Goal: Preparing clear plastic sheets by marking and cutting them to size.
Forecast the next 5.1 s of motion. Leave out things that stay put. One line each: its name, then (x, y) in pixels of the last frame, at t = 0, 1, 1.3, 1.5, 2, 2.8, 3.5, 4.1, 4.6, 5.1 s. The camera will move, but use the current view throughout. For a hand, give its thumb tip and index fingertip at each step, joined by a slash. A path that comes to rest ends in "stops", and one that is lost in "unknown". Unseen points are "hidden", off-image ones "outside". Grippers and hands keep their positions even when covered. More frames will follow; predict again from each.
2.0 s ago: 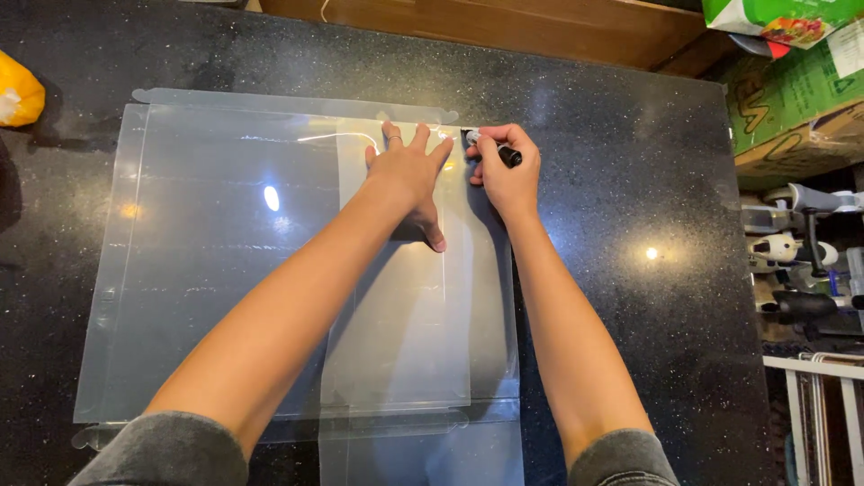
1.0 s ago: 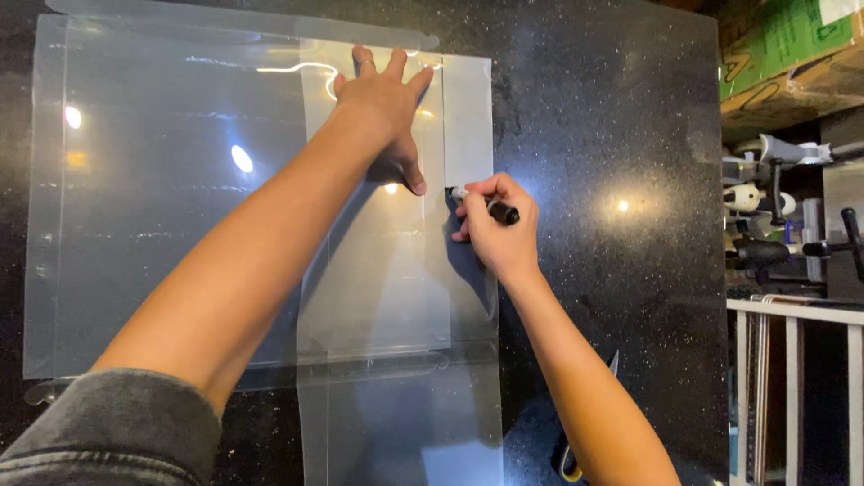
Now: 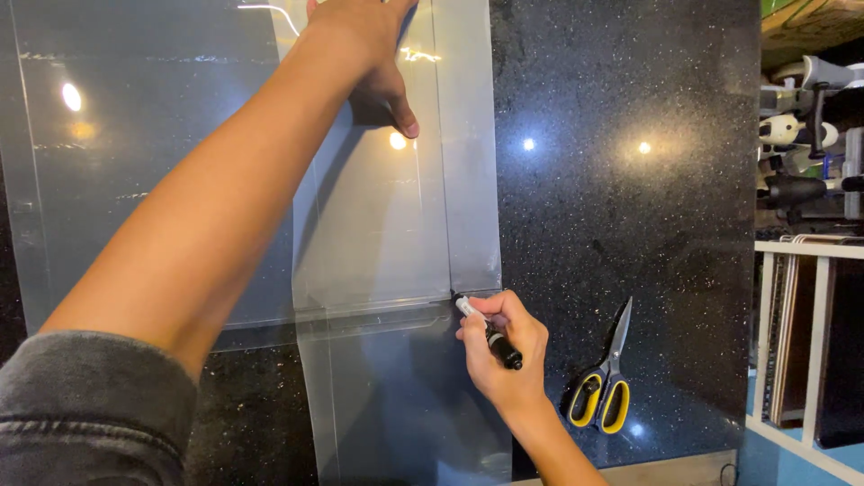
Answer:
black and white marker: (489, 332) (474, 269) (464, 219) (459, 215) (456, 195) (456, 181) (454, 179) (458, 166) stops
wide clear plastic sheet with tabs: (216, 135) (221, 124) (188, 194) (214, 361) (224, 406) (214, 392) (214, 389) (212, 377) stops
long translucent plastic strip: (397, 300) (393, 268) (387, 238) (386, 232) (376, 203) (374, 186) (373, 183) (372, 172) stops
left hand: (405, 132)/(411, 5) (393, 103)/outside (364, 194)/(382, 46) (383, 314)/(379, 172) (397, 364)/(398, 230) (397, 351)/(406, 213) (397, 348)/(404, 210) (396, 336)/(405, 196) stops
right hand: (470, 313)/(469, 310) (470, 280)/(468, 255) (458, 228)/(462, 198) (453, 223)/(458, 195) (449, 200)/(452, 176) (453, 196)/(450, 173) (450, 188)/(448, 167) (449, 171)/(451, 153) (448, 175)/(453, 156) (438, 176)/(452, 157)

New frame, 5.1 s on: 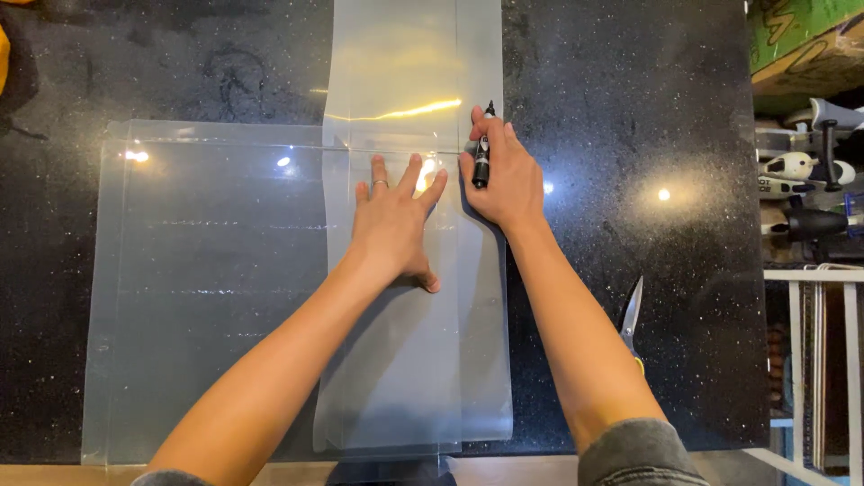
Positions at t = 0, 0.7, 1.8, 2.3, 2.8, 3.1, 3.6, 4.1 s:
wide clear plastic sheet with tabs: (278, 286) (280, 253) (291, 240) (289, 237) (288, 238) (287, 237) (287, 239) (292, 256)
left hand: (429, 294)/(442, 169) (423, 230)/(389, 157) (423, 223)/(392, 155) stops

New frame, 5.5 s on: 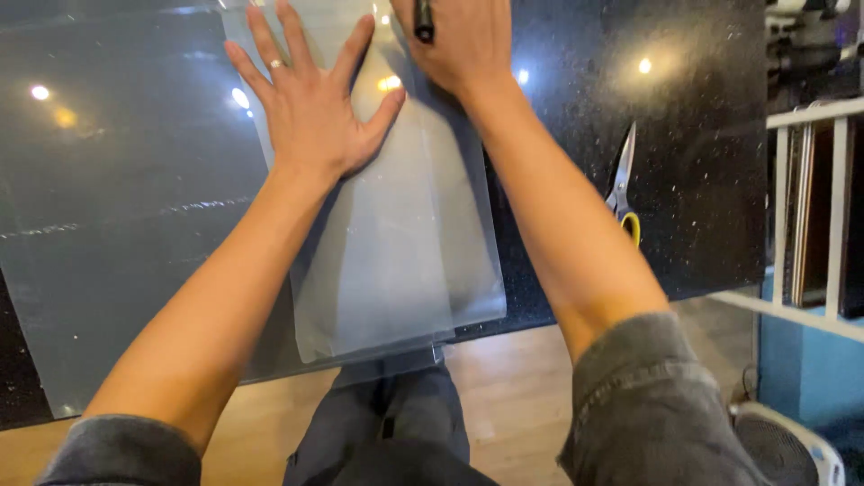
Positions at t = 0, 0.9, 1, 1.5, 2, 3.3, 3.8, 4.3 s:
black and white marker: (423, 16) (443, 22) (442, 22) (434, 46) (454, 179) (492, 385) (482, 382) (501, 384)
wide clear plastic sheet with tabs: (209, 175) (211, 195) stops
long translucent plastic strip: (378, 121) outside stops
left hand: (400, 91)/(371, 18) (398, 98)/(363, 16) (398, 98)/(364, 16) (395, 97)/(363, 16) (395, 98)/(361, 20) (386, 103)/(364, 53) unknown
right hand: (405, 8)/(415, 12) (435, 1)/(427, 0) (433, 1)/(425, 1) (422, 27)/(422, 26) (444, 162)/(440, 160) (485, 364)/(482, 351) (473, 360)/(473, 349) (493, 367)/(488, 354)

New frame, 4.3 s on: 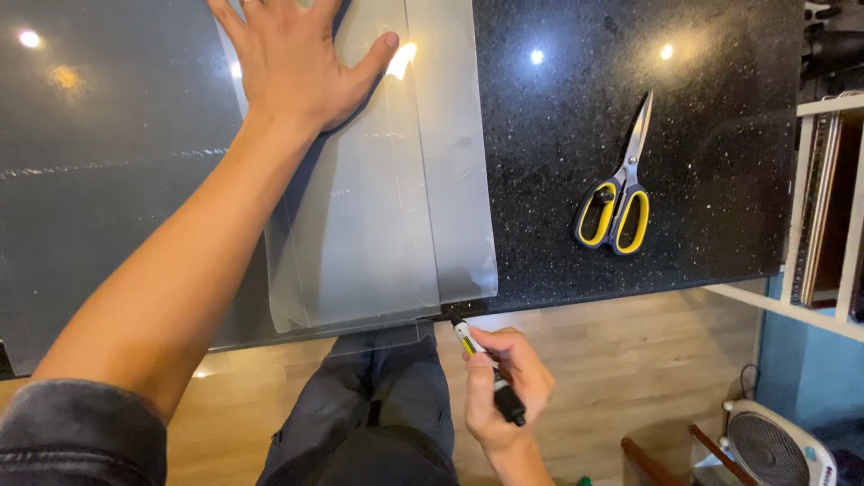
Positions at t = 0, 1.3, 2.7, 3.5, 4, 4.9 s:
black and white marker: (487, 370) (505, 183) (626, 232) (611, 181) (612, 113) (616, 117)
wide clear plastic sheet with tabs: (189, 121) (189, 121) (189, 121) (189, 121) (200, 170) (50, 220)
long translucent plastic strip: (367, 101) (367, 101) (367, 101) (367, 101) (367, 101) outside
black marker cap: (603, 196) (603, 196) (579, 210) (621, 129) (648, 76) (651, 76)
left hand: (383, 45)/outside (403, 59)/outside (605, 203)/(577, 224) (452, 167)/(452, 165) (174, 315)/(137, 387) outside
right hand: (480, 351)/(476, 337) (497, 212)/(513, 187) (706, 253)/(684, 241) (640, 222)/(630, 192) (571, 167)/(581, 145) (442, 169)/(447, 178)

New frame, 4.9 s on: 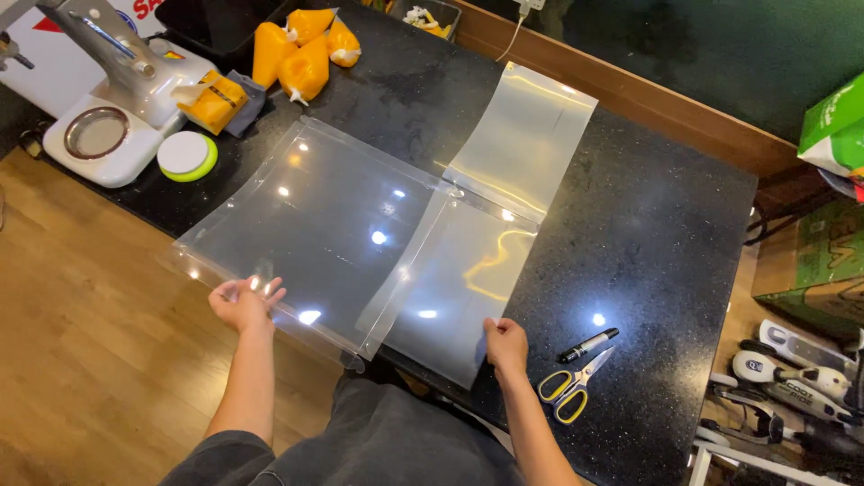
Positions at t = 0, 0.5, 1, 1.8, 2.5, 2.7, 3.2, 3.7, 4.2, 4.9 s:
wide clear plastic sheet with tabs: (317, 236) (306, 217) stops
long translucent plastic strip: (491, 205) (507, 228) (512, 227) (520, 215) (518, 214) (517, 214) (516, 215) (516, 215) (520, 214) (529, 220)
yellow-handled scissors: (578, 381) (578, 381) (585, 384) (568, 418) (524, 335) (537, 336) (538, 338) (606, 412) (592, 405) (524, 459)
left hand: (244, 280)/(233, 284) (237, 282)/(212, 295) (422, 361)/(395, 340) (427, 315)/(416, 317) (422, 348)/(403, 345) (430, 347)/(406, 347) (427, 341)/(401, 336) (426, 338)/(400, 335) (424, 335)/(420, 345) (479, 371)/(484, 373)
right hand: (485, 321)/(484, 328) (529, 356)/(532, 358) (559, 393)/(585, 397) (553, 438)/(552, 429) (501, 345)/(510, 349) (520, 341)/(529, 349) (524, 348)/(537, 357) (586, 419)/(605, 430) (568, 410)/(578, 420) (508, 458)/(500, 471)

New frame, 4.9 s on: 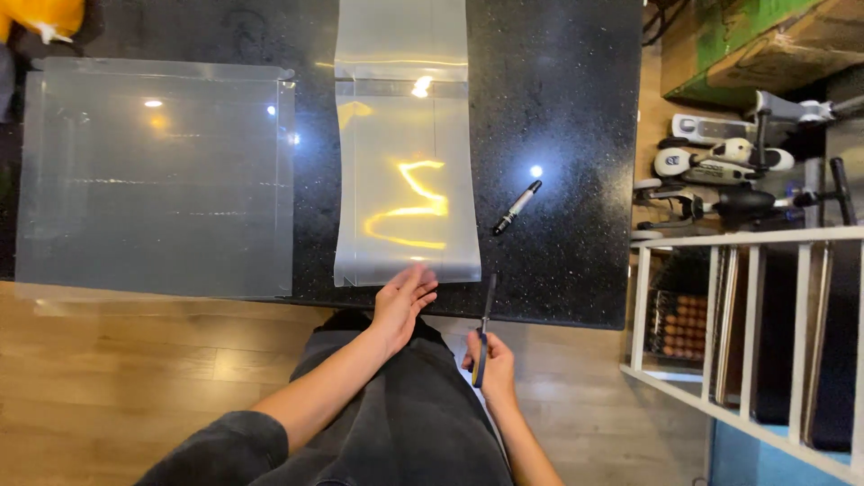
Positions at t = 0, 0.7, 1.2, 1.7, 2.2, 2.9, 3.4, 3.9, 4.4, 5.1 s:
long translucent plastic strip: (402, 89) (377, 111) (385, 120) (396, 131) (389, 183) (376, 172) (373, 189) stops
yellow-handled scissors: (483, 331) (427, 353) (428, 343) (424, 343) (419, 343) (417, 338) (419, 342) (420, 338) (419, 332) (418, 330)
left hand: (418, 270)/(425, 269) (387, 288)/(405, 303) (410, 244)/(400, 206) (411, 261)/(409, 226) (415, 264)/(410, 225) (407, 291)/(404, 224) (404, 299)/(402, 212) stops
right hand: (473, 334)/(470, 346) (412, 355)/(411, 361) (414, 348)/(411, 354) (409, 347)/(411, 355) (404, 351)/(406, 358) (408, 347)/(403, 353) (405, 346)/(405, 358) (407, 343)/(409, 355) (407, 336)/(409, 348) (409, 334)/(405, 341)

